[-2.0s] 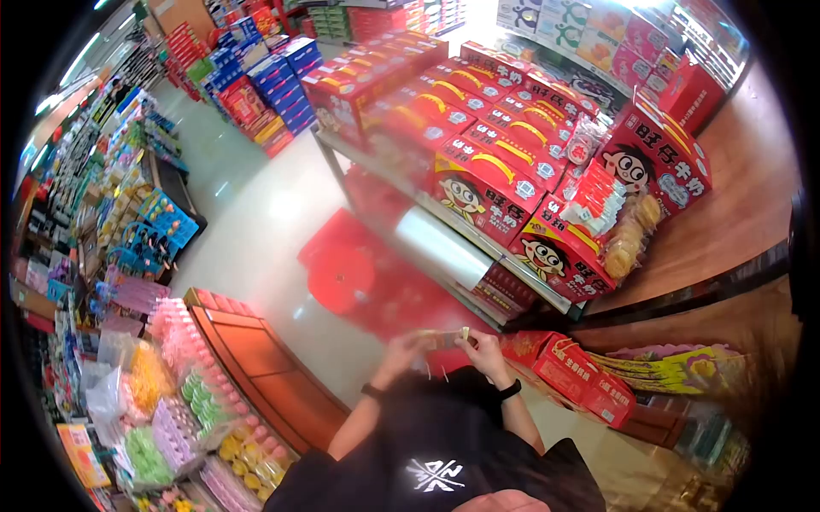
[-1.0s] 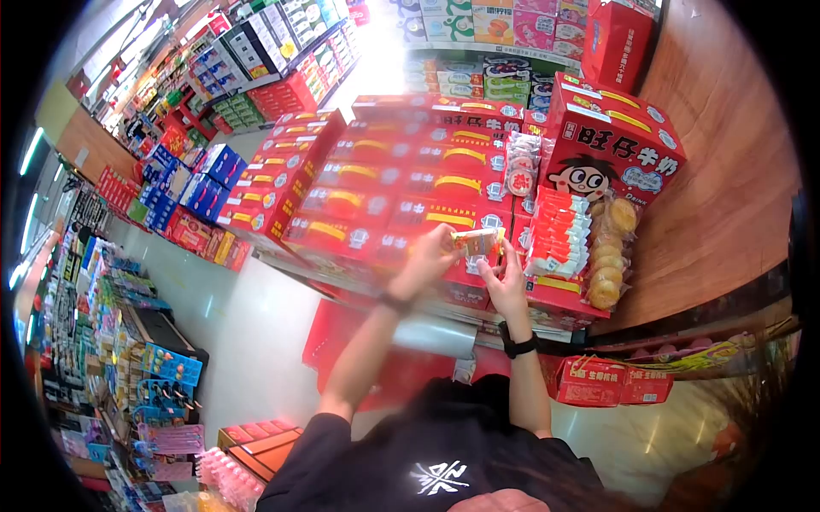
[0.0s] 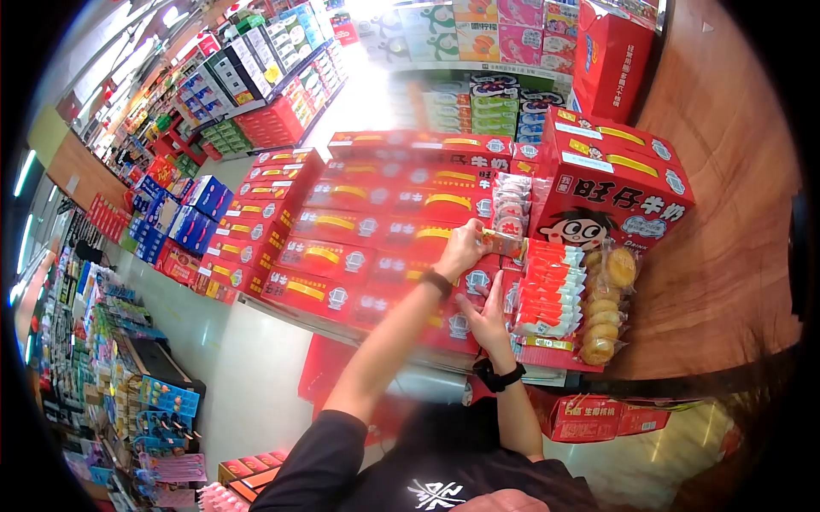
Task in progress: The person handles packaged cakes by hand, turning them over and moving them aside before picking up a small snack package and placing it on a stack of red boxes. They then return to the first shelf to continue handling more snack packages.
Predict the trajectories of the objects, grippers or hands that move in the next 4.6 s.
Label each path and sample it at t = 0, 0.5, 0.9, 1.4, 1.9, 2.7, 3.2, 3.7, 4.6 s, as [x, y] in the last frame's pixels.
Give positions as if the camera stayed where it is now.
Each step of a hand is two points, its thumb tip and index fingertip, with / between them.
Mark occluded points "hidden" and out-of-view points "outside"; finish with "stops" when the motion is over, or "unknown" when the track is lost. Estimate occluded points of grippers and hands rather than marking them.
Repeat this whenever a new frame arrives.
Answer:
left hand: [490, 246]/[480, 225] [447, 376]/[446, 360] [413, 444]/[420, 445] outside/[417, 500] outside outside outside outside outside
right hand: [458, 298]/[502, 269] [453, 407]/[444, 403] [483, 437]/[472, 433] [467, 468]/[464, 464] [483, 488]/[485, 486] [445, 492]/[442, 492] outside outside outside

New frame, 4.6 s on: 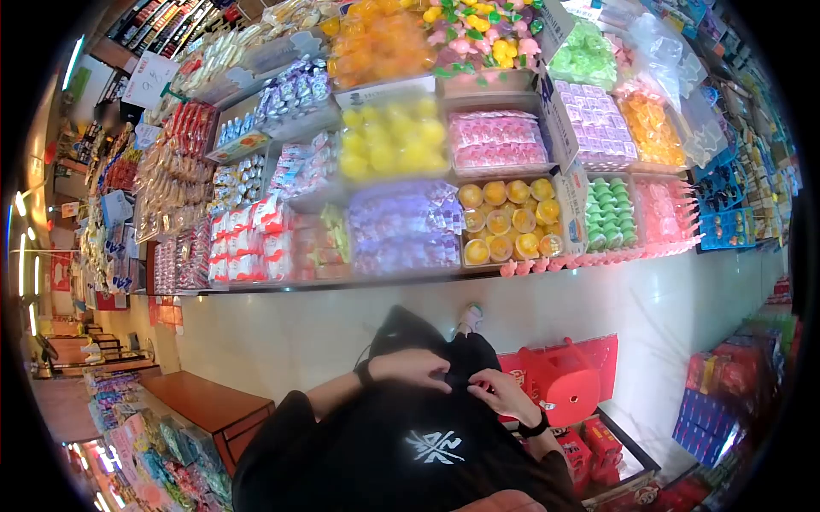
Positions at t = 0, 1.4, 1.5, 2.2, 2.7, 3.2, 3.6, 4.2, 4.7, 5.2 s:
small red and gold snack packet: hidden hidden hidden hidden hidden [339, 292] [396, 332] [466, 431] [468, 459] [468, 482]
left hand: [449, 391]/[434, 375] [321, 265]/[314, 245] [319, 264]/[313, 246] [320, 261]/[317, 247] [318, 260]/[316, 253] [339, 283]/[340, 272] [392, 323]/[398, 314] [456, 419]/[473, 415] [463, 445]/[474, 445] [465, 475]/[473, 474]
right hand: [469, 391]/[473, 378] [331, 269]/[341, 254] [333, 270]/[342, 254] [336, 265]/[341, 258] [335, 267]/[338, 257] [344, 296]/[351, 289] [395, 345]/[402, 342] [462, 437]/[478, 441] [458, 474]/[471, 476] [457, 491]/[470, 498]

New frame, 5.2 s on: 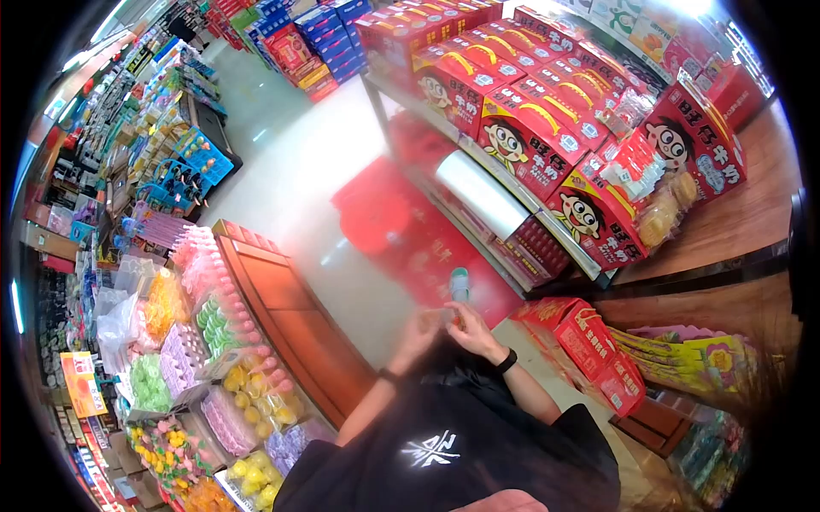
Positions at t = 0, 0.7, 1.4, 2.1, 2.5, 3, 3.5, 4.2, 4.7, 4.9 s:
small red and gold snack packet: [438, 316] [472, 248] [501, 188] [509, 188] [514, 190] [558, 156] [602, 124] [615, 121] stops
left hand: [439, 320]/[435, 311] [468, 254]/[463, 243] [493, 195]/[491, 182] [501, 188]/[502, 176] [503, 188]/[503, 181] [551, 152]/[551, 141] [593, 118]/[597, 112] [600, 119]/[600, 101] [547, 155]/[546, 135] [535, 165]/[541, 139]
right hand: [450, 323]/[447, 303] [483, 244]/[480, 233] [507, 191]/[510, 176] [517, 193]/[521, 180] [529, 187]/[535, 175] [560, 172]/[584, 160] [603, 119]/[615, 140] [611, 114]/[615, 128] [552, 137]/[558, 131] [545, 137]/[549, 131]

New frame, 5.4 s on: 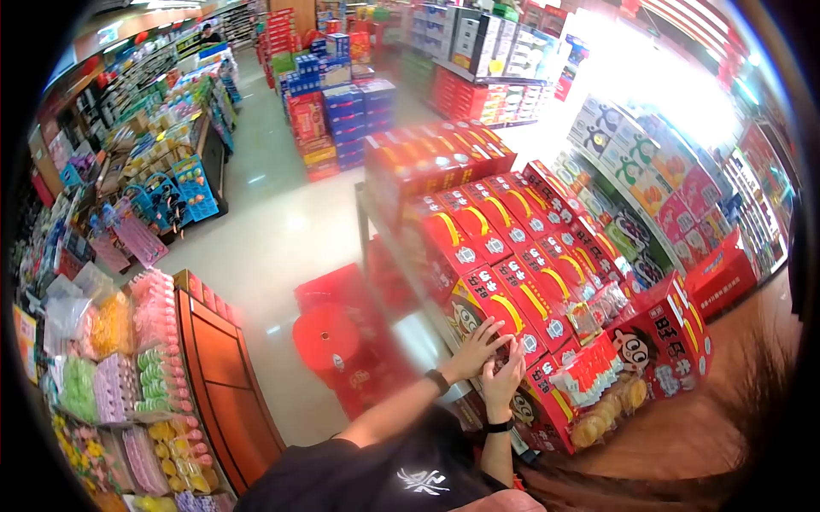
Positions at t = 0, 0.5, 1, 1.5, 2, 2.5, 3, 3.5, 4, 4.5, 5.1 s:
left hand: [492, 355]/[509, 332] [501, 362]/[511, 335] [419, 442]/[414, 428] [385, 479]/[379, 464] outside/[285, 509] outside outside outside outside stops
right hand: [492, 359]/[523, 337] [491, 400]/[504, 377] [490, 395]/[492, 382] [405, 477]/[400, 465] outside/[289, 511] outside outside outside outside outside outside

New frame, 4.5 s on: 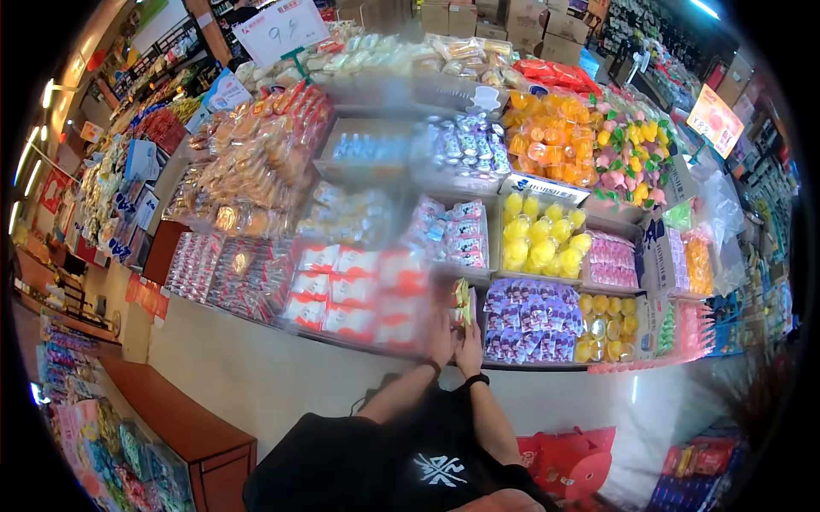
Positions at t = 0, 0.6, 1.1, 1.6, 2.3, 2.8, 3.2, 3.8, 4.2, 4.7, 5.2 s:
small red and gold snack packet: hidden hidden hidden [456, 331] [476, 380] [451, 375] [442, 373] [476, 376] [510, 404] [555, 454] [573, 475]
left hand: [456, 333]/[447, 312] [452, 328]/[455, 318] [451, 324]/[452, 313] [451, 321]/[451, 311] [465, 395]/[471, 364] [445, 397]/[440, 352] [437, 391]/[434, 353] [462, 388]/[468, 356] [505, 406]/[492, 386] [558, 452]/[548, 438] [567, 475]/[577, 458]
right hand: [460, 336]/[467, 319] [459, 333]/[470, 333] [460, 334]/[467, 327] [457, 334]/[465, 322] [478, 392]/[503, 366] [446, 390]/[478, 359] [438, 390]/[462, 357] [473, 387]/[506, 367] [513, 419]/[534, 395] [558, 461]/[572, 449] [567, 486]/[590, 478]

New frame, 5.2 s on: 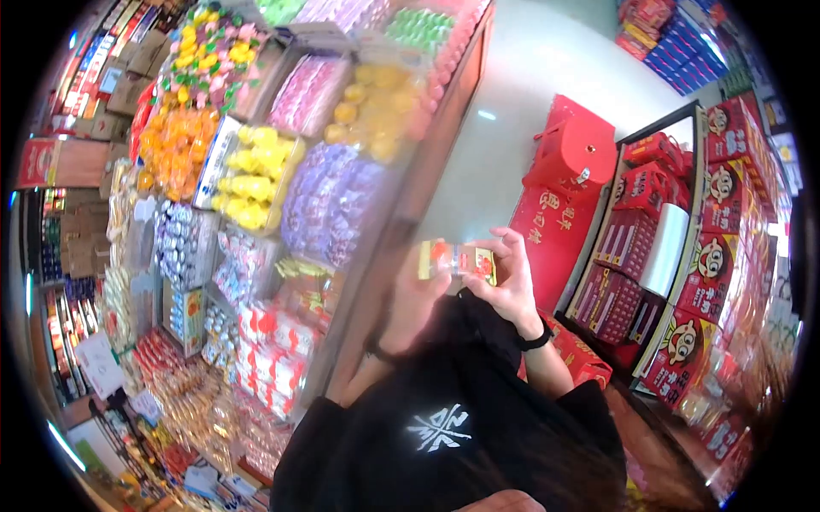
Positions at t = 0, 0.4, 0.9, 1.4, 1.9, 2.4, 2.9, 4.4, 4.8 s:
small red and gold snack packet: [457, 261] [453, 282] [459, 310] [536, 306] [615, 319] [618, 315] [641, 283] [726, 302] [740, 329]
left hand: [448, 274]/[440, 243] [437, 292]/[443, 259] [445, 311]/[456, 290] [526, 309]/[539, 289] [609, 319]/[617, 305] [610, 311]/[614, 300] [637, 278]/[638, 270] [722, 294]/[727, 292] [740, 323]/[743, 320]
right hand: [464, 280]/[489, 230] [455, 301]/[493, 264] [457, 326]/[491, 305] [529, 321]/[566, 307] [606, 328]/[635, 321] [613, 327]/[632, 323] [639, 297]/[649, 296] [721, 309]/[725, 318] [742, 320]/[740, 329]

